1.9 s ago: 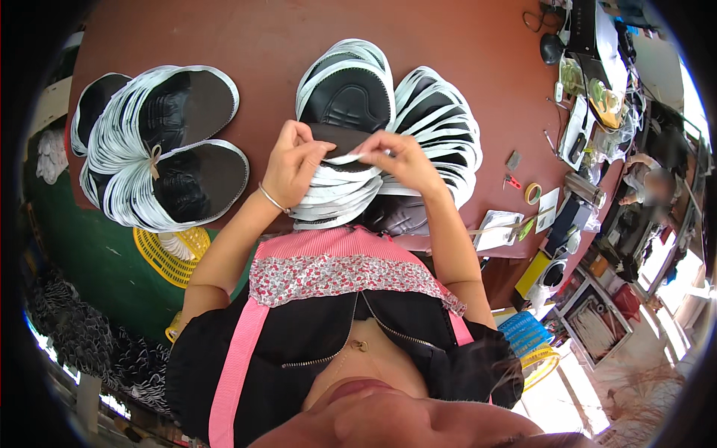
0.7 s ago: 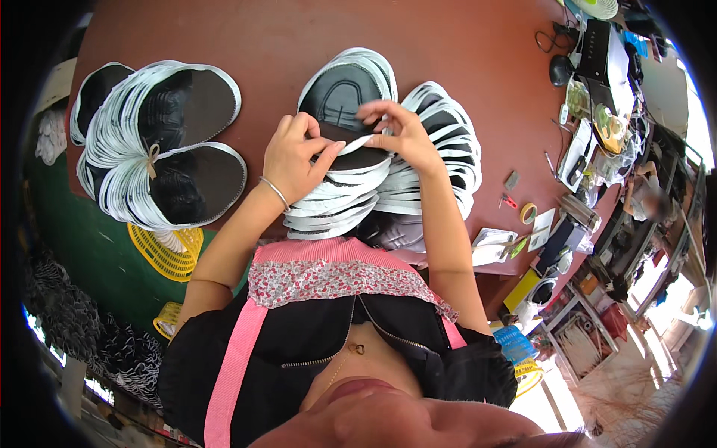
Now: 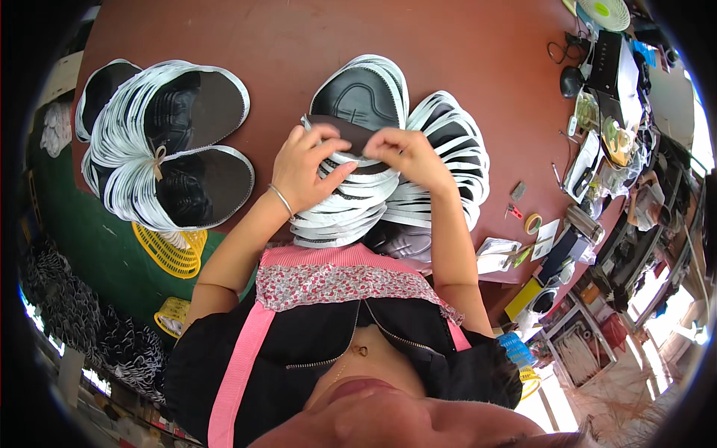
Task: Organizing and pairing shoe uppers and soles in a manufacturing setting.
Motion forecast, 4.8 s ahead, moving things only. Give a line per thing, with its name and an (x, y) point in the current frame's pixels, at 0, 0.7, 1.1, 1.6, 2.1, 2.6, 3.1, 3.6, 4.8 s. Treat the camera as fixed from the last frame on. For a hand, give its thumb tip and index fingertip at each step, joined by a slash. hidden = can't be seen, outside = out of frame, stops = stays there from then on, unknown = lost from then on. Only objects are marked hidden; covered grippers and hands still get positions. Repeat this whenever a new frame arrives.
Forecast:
tied bundle of black shoe uppers with white edging: (392, 166) (390, 159) (380, 153) (379, 147) (388, 145) (388, 146) (379, 166) (358, 223) (440, 364)
tied bundle of black shoe uppers with white edging: (165, 149) (165, 149) (165, 149) (165, 149) (165, 149) (165, 149) (165, 149) (165, 149) (170, 127)
left hand: (345, 161)/(340, 138) (351, 169)/(346, 153) (345, 152)/(346, 131) (348, 156)/(349, 141) (351, 162)/(353, 124) (352, 159)/(345, 139) (309, 123)/(309, 103) (301, 141)/(337, 141) (167, 136)/(158, 122)
right hand: (375, 144)/(371, 141) (390, 98)/(395, 98) (386, 130)/(388, 129) (389, 98)/(397, 99) (397, 78)/(400, 79) (395, 83)/(394, 91) (425, 93)/(412, 97) (429, 116)/(401, 118) (421, 213)/(414, 205)

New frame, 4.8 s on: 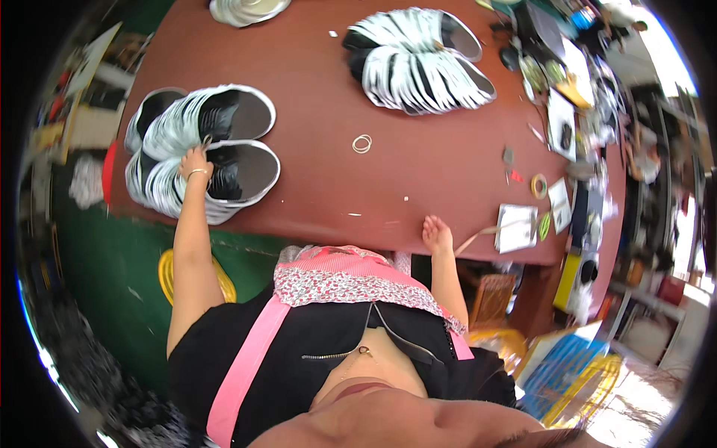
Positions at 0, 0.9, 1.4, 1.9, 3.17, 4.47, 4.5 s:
tied bundle of black shoe uppers with white edging: (205, 151) (380, 155) (348, 131) (337, 133) (348, 160) (346, 153) (346, 153)
left hand: (201, 163)/(193, 152) (336, 98)/(357, 103) (274, 182)/(274, 168) (333, 195)/(328, 186) (357, 223)/(369, 219) (378, 214)/(375, 195) (379, 214)/(376, 197)
right hand: (435, 215)/(428, 211) (376, 235)/(404, 204) (404, 160)/(428, 155) (394, 149)/(415, 144) (413, 190)/(412, 190) (408, 182)/(404, 182) (412, 172)/(408, 172)

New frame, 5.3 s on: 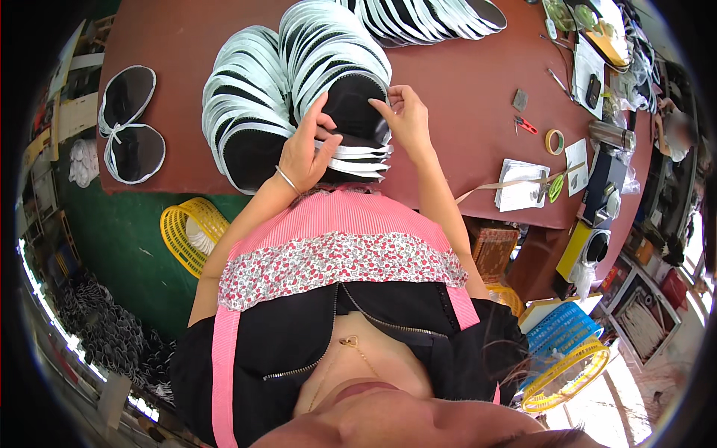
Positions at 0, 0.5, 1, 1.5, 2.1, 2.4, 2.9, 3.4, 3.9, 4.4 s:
left hand: (337, 139)/(322, 97) (349, 143)/(335, 137) (350, 155)/(348, 134) (352, 158)/(352, 128) (354, 155)/(352, 125) (352, 149)/(347, 119) (352, 144)/(348, 111) (352, 142)/(351, 109) (355, 138)/(355, 102) (359, 136)/(351, 110)
right hand: (379, 100)/(386, 97) (385, 89)/(390, 84) (371, 77)/(377, 70) (378, 75)/(380, 71) (373, 73)/(378, 66) (369, 107)/(375, 105) (384, 88)/(388, 87) (381, 66)/(386, 64) (375, 53)/(383, 51) (370, 63)/(375, 65)

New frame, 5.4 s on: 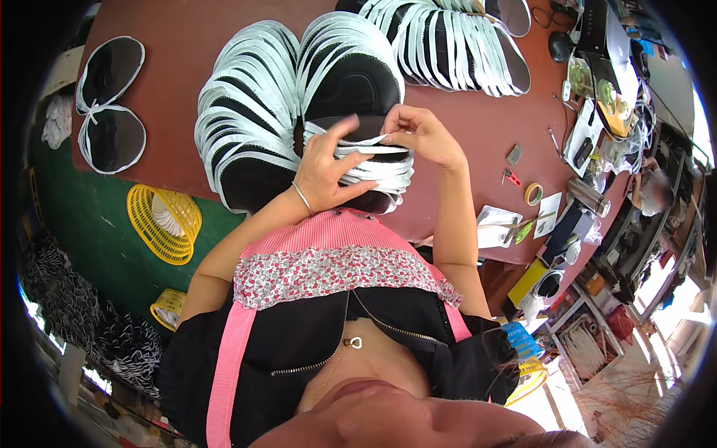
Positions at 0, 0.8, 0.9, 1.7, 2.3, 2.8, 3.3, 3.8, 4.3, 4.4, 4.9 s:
left hand: (372, 182)/(368, 152) (367, 178)/(366, 152) (366, 179)/(365, 153) (367, 189)/(362, 156) (319, 63)/(310, 52) (332, 135)/(335, 127) (321, 72)/(317, 66) (310, 57)/(303, 47) (316, 73)/(318, 62) (315, 51)/(310, 39) (325, 117)/(332, 110)
right hand: (383, 133)/(388, 128) (390, 83)/(392, 80) (382, 66)/(390, 59) (345, 52)/(341, 42) (360, 153)/(357, 147) (365, 144)/(363, 138) (355, 145)/(356, 138) (349, 146)/(356, 125) (348, 142)/(360, 135) (347, 141)/(359, 134) (349, 146)/(363, 123)

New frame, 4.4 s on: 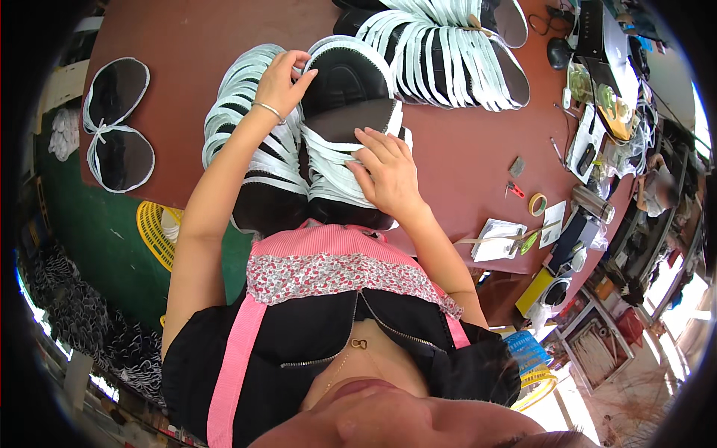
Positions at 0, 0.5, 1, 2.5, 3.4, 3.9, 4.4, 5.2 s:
left hand: (315, 75)/(310, 63) (328, 141)/(334, 134) (351, 68)/(342, 54) (271, 173)/(243, 152) unknown
right hand: (350, 165)/(361, 158) (351, 170)/(364, 147) (359, 155)/(370, 132) (280, 175)/(295, 138) (289, 167)/(300, 138) (289, 165)/(300, 137) (287, 166)/(300, 139) (282, 168)/(293, 140)

